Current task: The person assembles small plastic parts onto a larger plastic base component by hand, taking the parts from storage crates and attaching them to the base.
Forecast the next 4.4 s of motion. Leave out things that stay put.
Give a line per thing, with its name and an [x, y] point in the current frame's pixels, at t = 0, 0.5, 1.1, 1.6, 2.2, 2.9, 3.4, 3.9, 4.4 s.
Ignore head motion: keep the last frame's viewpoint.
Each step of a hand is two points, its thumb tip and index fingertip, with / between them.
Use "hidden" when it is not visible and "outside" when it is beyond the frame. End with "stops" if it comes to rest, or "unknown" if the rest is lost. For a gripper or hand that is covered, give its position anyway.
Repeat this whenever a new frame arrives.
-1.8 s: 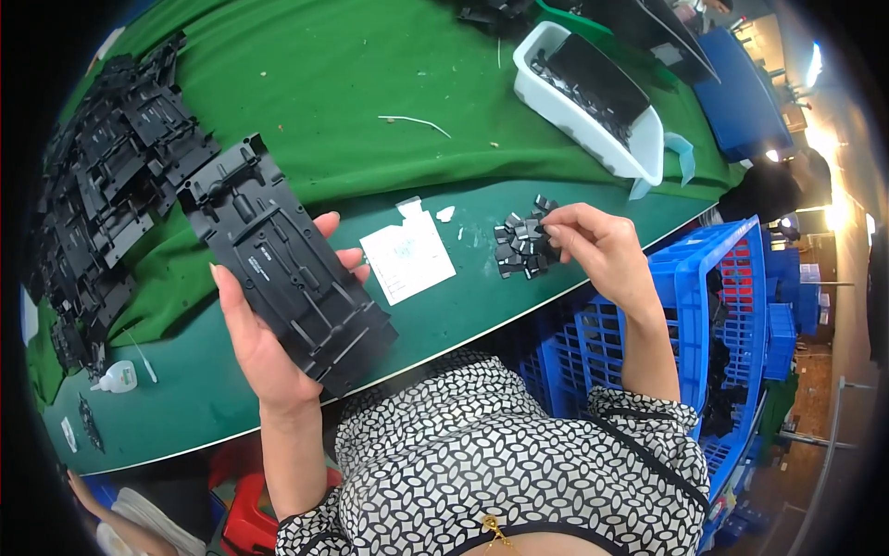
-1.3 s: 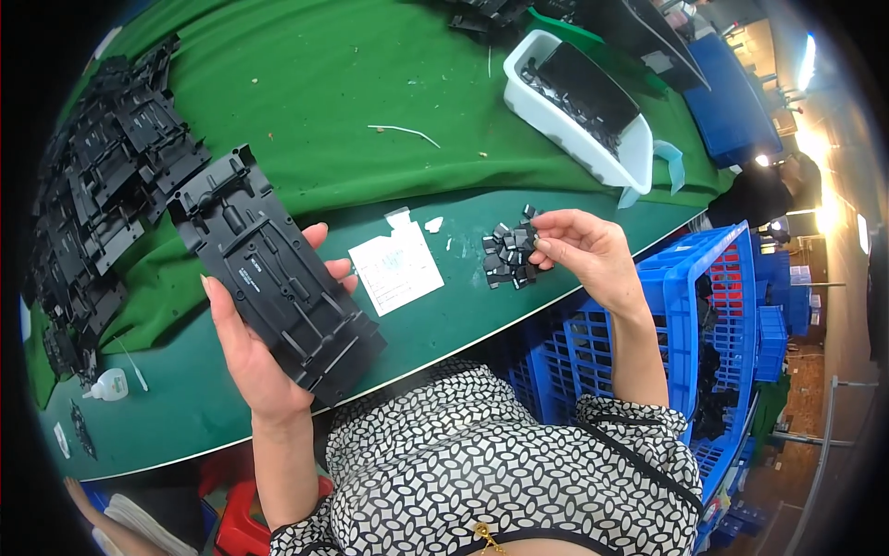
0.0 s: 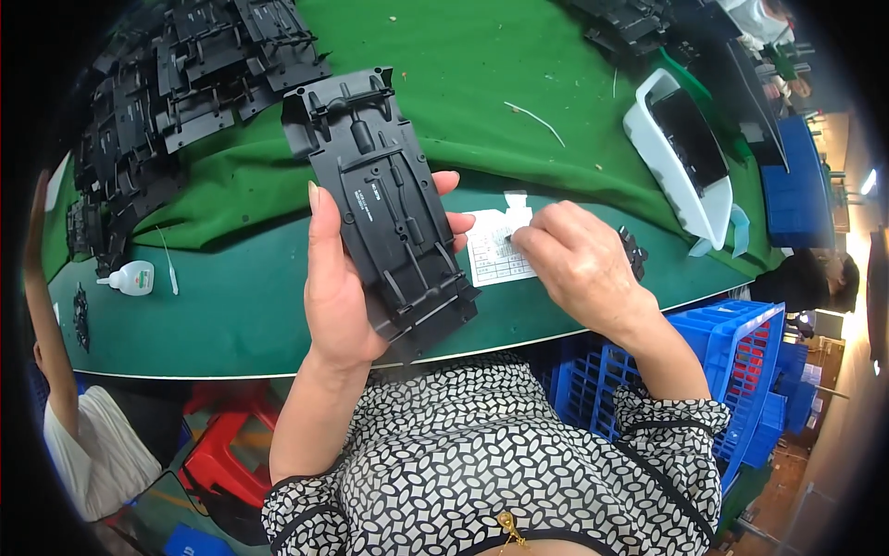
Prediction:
small black plastic tab: [510, 238] [530, 243] [498, 302] [462, 330] [423, 328] [405, 339] hidden hidden hidden
left hand: [302, 192]/[418, 161] [297, 196]/[415, 161] [293, 185]/[412, 150] [296, 188]/[417, 148] [295, 186]/[415, 146] [288, 216]/[403, 148] [295, 226]/[399, 152] unknown
right hand: [540, 251]/[537, 240] [544, 240]/[540, 242] [531, 319]/[522, 298] [491, 339]/[476, 323] [461, 342]/[436, 327] [466, 331]/[459, 316] [477, 332]/[476, 325] [498, 355]/[507, 347] [612, 49]/[627, 33]

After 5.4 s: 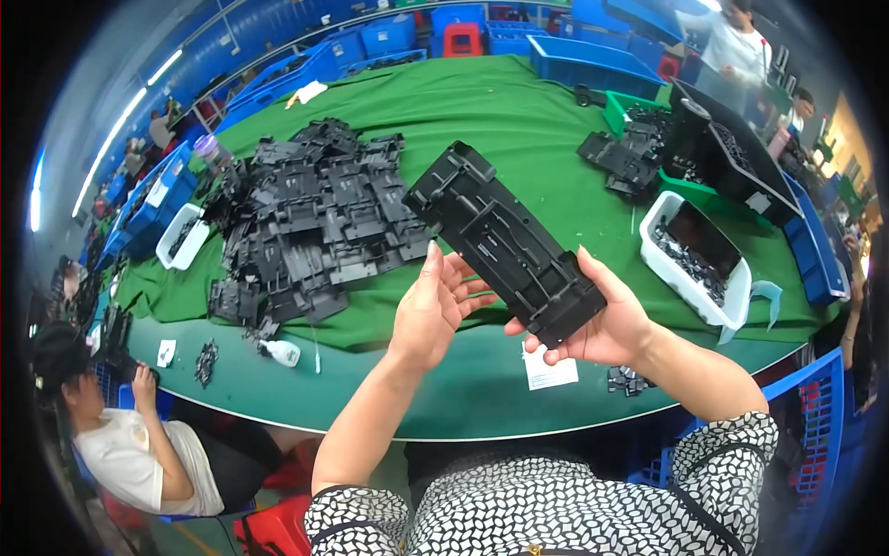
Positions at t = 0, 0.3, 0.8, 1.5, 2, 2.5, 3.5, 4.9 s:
black plastic toy car chassis: [506, 243] [498, 294] [460, 347] stops
small black plastic tab: hidden hidden hidden [649, 341] [587, 353] [562, 355] [571, 344] [533, 400]
left hand: [430, 244]/[486, 250] [394, 285]/[487, 251] [396, 322]/[469, 297] [407, 329]/[474, 309] [411, 327]/[481, 310] [408, 328]/[484, 312] [408, 331]/[488, 315] [392, 338]/[481, 305]
right hand: [588, 240]/[515, 279] [569, 291]/[493, 324] [601, 384]/[597, 377] [655, 344]/[652, 334] [594, 351]/[596, 350] [576, 355]/[577, 352] [579, 340]/[580, 345] [556, 411]/[554, 405]

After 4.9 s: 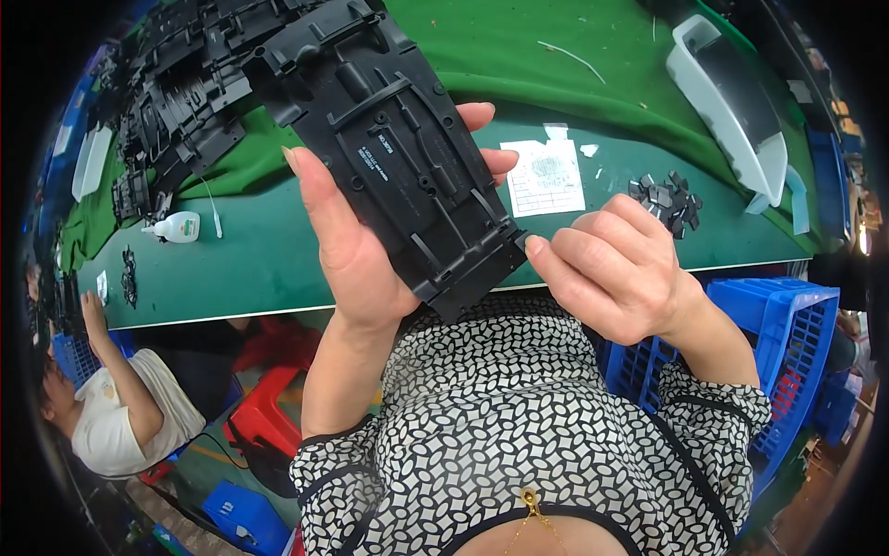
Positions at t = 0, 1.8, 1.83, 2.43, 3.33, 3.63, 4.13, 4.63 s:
black plastic toy car chassis: [396, 156] [383, 161] [386, 160] [391, 156] [381, 150] [373, 148] stops
small black plastic tab: [522, 240] hidden hidden hidden [495, 210] [492, 208] stops
small black plastic tab: hidden [668, 183] [668, 182] [659, 173] [597, 176] [560, 167] [543, 172] [557, 165]
left hand: [276, 160]/[431, 85] [268, 166]/[378, 87] [270, 163]/[381, 86] [286, 156]/[395, 94] stops
right hand: [556, 260]/[556, 252] [681, 193]/[682, 179] [678, 193]/[680, 179] [665, 184]/[669, 178] [612, 176]/[607, 162] [578, 173]/[576, 163] [566, 178]/[566, 167] [575, 172]/[572, 160]

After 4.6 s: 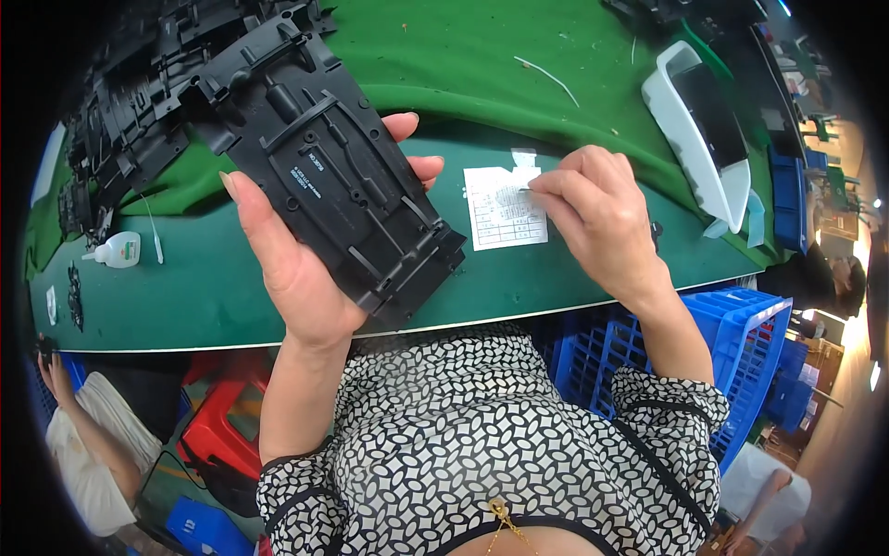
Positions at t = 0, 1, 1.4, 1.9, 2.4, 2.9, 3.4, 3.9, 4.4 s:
black plastic toy car chassis: [328, 167] [376, 196] [365, 257] [381, 233] [356, 252] [271, 174] hidden hidden hidden
small black plastic tab: [457, 240] [485, 243] [474, 267] [477, 267] [475, 263] hidden hidden hidden hidden
small black plastic tab: [526, 189] [504, 301] [449, 312] [440, 315] [431, 336] hidden hidden hidden hidden
left hand: [218, 184]/[362, 103] [267, 127]/[421, 90] [263, 143]/[443, 111] [291, 137]/[449, 105] [266, 171]/[437, 91] [264, 137]/[410, 83] unknown
right hand: [544, 196]/[543, 185] [534, 303]/[532, 287] [485, 308]/[465, 317] [489, 330]/[465, 313] [483, 321]/[482, 303] [498, 320]/[500, 321] [487, 317]/[501, 309] [667, 13]/[676, 11] [672, 8]/[675, 3]

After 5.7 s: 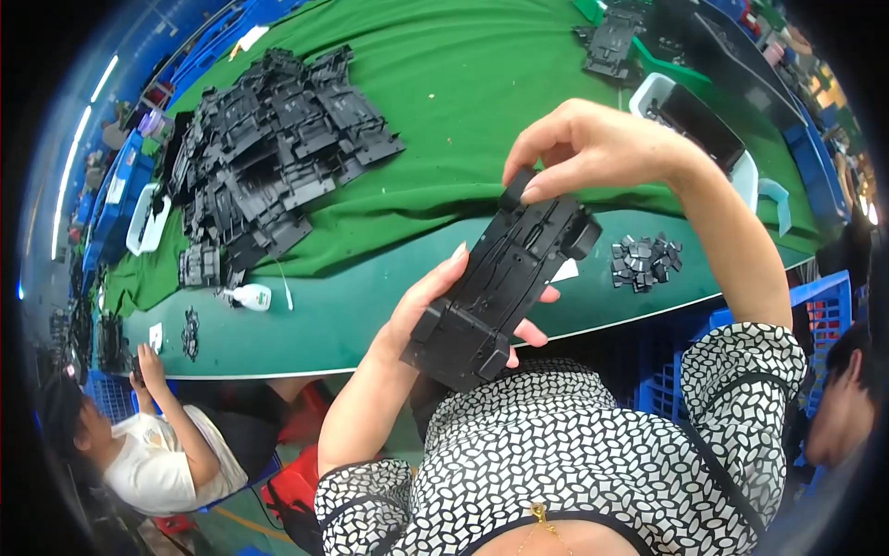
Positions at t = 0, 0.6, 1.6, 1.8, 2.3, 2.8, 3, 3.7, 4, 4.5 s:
black plastic toy car chassis: [503, 282] [475, 260] [496, 235] [534, 264] [476, 251] [472, 249] [472, 249] [450, 245] [442, 243] hidden
small black plastic tab: hidden hidden hidden hidden hidden [658, 257] [656, 250] [585, 244] [560, 247] [549, 249]
left hand: [456, 238]/[535, 253] [452, 243]/[517, 230] [471, 291]/[432, 180] [431, 211]/[454, 185] [406, 218]/[491, 215] [409, 217]/[475, 205] [409, 219]/[475, 208] [385, 221]/[464, 197] [382, 221]/[459, 196] unknown
right hand: [530, 197]/[514, 181] [547, 145]/[520, 132] [547, 158]/[522, 161] [555, 158]/[531, 164] [640, 213]/[636, 209] [667, 264]/[661, 251] [667, 260]/[660, 246] [592, 242]/[589, 240] [576, 248]/[570, 240] [566, 252]/[562, 243]

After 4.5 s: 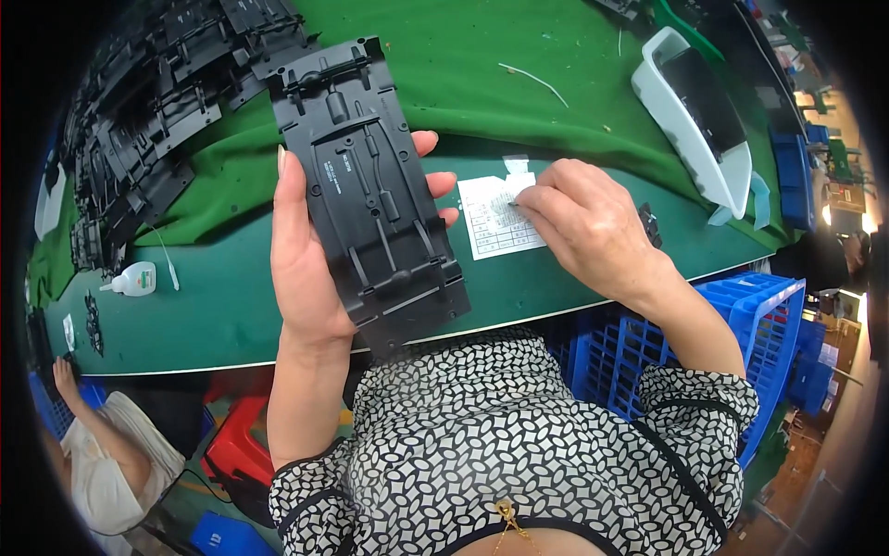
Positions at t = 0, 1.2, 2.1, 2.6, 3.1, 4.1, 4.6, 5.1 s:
black plastic toy car chassis: hidden [363, 192] [362, 186] [364, 185] [366, 183] [332, 201] [331, 206] [339, 202]
small black plastic tab: [514, 204] [510, 202] [495, 261] [469, 276] [466, 278] [486, 265] hidden hidden
right hand: [536, 210]/[534, 201] [534, 207]/[533, 200] [528, 272]/[523, 258] [507, 294]/[500, 283] [500, 295]/[500, 288] [484, 282]/[477, 300] [664, 233]/[667, 224] [647, 233]/[652, 219]

